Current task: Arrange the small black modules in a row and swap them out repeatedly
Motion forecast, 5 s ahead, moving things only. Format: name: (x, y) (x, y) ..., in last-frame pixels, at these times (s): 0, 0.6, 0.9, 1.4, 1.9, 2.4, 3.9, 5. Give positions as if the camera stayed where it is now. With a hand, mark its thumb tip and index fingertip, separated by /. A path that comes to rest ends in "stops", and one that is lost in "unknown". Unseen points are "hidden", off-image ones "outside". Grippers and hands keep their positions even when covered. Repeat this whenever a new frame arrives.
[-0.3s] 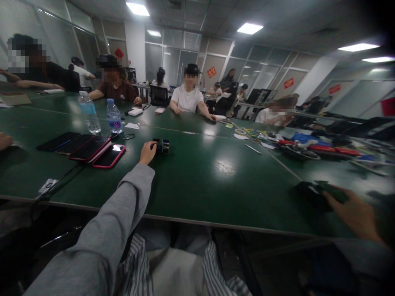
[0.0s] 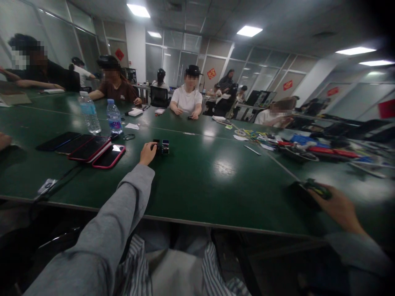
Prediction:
black plastic case: (157, 146) (157, 146) (157, 146) (157, 146) (157, 146) (157, 146) (165, 153) (166, 156)
circuit board module with small screen: (166, 147) (166, 147) (166, 147) (166, 147) (166, 147) (169, 146) (175, 151) (182, 164)
green circuit board module with small screen: hidden (221, 160) (193, 153) (187, 151) stops
black plastic case: (266, 183) (217, 165) (191, 157) (185, 154) (182, 153) (180, 152) (185, 154) (185, 154)
left hand: (155, 145)/(157, 143) (156, 145)/(157, 143) (156, 145)/(158, 143) (157, 146)/(158, 144) (163, 147)/(163, 143) (172, 155)/(174, 150) (162, 146)/(160, 141) (164, 149)/(164, 145)

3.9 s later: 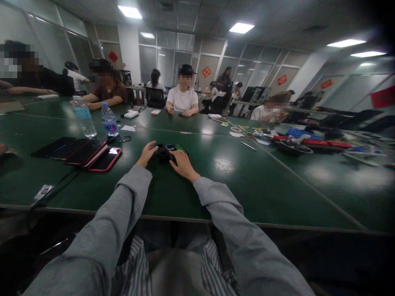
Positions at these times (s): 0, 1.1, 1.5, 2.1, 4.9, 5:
black plastic case: (162, 154) (163, 156) (163, 156) (168, 160) (259, 177) (236, 176)
circuit board module with small screen: (171, 150) (177, 163) (263, 178) (312, 193) hidden hidden
left hand: (158, 147)/(156, 142) (160, 149)/(160, 146) (160, 150)/(161, 147) (166, 153)/(165, 149) (165, 150)/(166, 152) (165, 149)/(166, 151)
right hand: (171, 161)/(169, 152) (180, 174)/(179, 170) (262, 182)/(268, 182) (270, 169)/(282, 163) (260, 183)/(260, 169) (239, 186)/(236, 169)

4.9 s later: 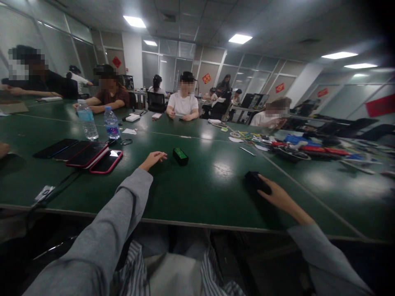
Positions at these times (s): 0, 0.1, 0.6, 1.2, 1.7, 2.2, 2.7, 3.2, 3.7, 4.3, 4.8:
black plastic case: (257, 183) (235, 181) (164, 163) (165, 162) (163, 161) (162, 161) (161, 159) (160, 155) stops
left hand: (165, 153)/(166, 155) (165, 153)/(167, 155) (158, 148)/(161, 149) (166, 154)/(164, 152) (163, 152)/(162, 150) (163, 152)/(162, 150) (162, 151)/(160, 147) (165, 154)/(159, 144) (165, 155)/(162, 146) (167, 158)/(162, 146) (171, 162)/(163, 147)
right hand: (258, 188)/(258, 174) (238, 191)/(235, 174) (165, 175)/(168, 160) (168, 172)/(166, 161) (169, 172)/(166, 163) (179, 161)/(184, 152) (179, 162)/(182, 154) (176, 164)/(178, 156) (176, 165)/(178, 155) (176, 165)/(178, 156) (178, 160)/(181, 152)

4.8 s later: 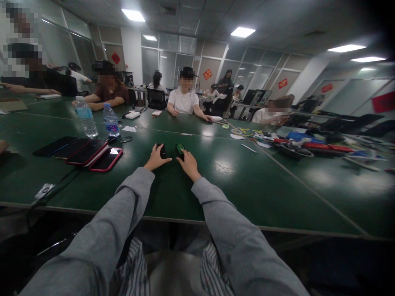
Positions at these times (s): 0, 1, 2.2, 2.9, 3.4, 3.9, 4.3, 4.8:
black plastic case: (162, 151) (149, 143) (154, 149) stops
black plastic case: (180, 152) (180, 152) (178, 151) (174, 150) (190, 142) (192, 149) stops
left hand: (171, 160)/(163, 145) (155, 147)/(152, 139) (160, 154)/(157, 145) (159, 154)/(156, 145) (158, 154)/(156, 145) (161, 149)/(160, 144) (168, 155)/(167, 152) (167, 154)/(168, 151)
right hand: (179, 158)/(182, 150) (179, 159)/(182, 150) (179, 155)/(183, 147) (177, 156)/(179, 146) (191, 149)/(194, 140) (186, 150)/(186, 143) (178, 159)/(177, 152) (179, 158)/(178, 152)

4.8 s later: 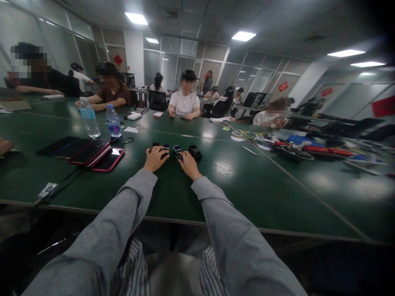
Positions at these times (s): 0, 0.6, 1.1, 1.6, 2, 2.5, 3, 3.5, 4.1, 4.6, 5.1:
black plastic case: (195, 153) (195, 153) (193, 149) (190, 151) (191, 150) (191, 150) (190, 151) (191, 152) (191, 152) (260, 187) (302, 196)
left hand: (168, 155)/(169, 152) (166, 152)/(168, 150) (159, 150)/(160, 147) (160, 151)/(160, 147) (165, 153)/(166, 152) (166, 153)/(167, 153) (165, 152)/(166, 151) (165, 152)/(166, 151) (164, 151)/(166, 151) (162, 149)/(163, 150) (161, 149)/(162, 149)
right hand: (180, 160)/(179, 153) (183, 152)/(183, 149) (194, 154)/(197, 148) (192, 156)/(194, 149) (183, 153)/(183, 150) (179, 158)/(177, 152) (193, 154)/(194, 150) (192, 152)/(198, 149) (193, 154)/(199, 149) (263, 193)/(267, 182) (261, 172)/(271, 164)

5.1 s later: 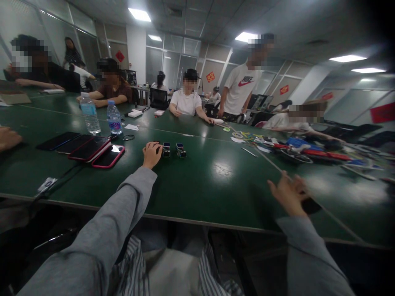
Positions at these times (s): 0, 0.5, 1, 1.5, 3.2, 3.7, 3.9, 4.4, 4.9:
green circuit board module with small screen: (181, 150) (181, 149) (180, 151) (180, 151) hidden hidden hidden (211, 154) (194, 148)
black plastic case: (306, 204) (306, 204) (306, 204) (306, 204) (306, 204) (249, 177) (234, 170) (210, 158) (194, 152)
right hand: (262, 174)/(272, 166) (180, 156)/(180, 147) (184, 153)/(181, 149) (185, 151)/(183, 150) unknown

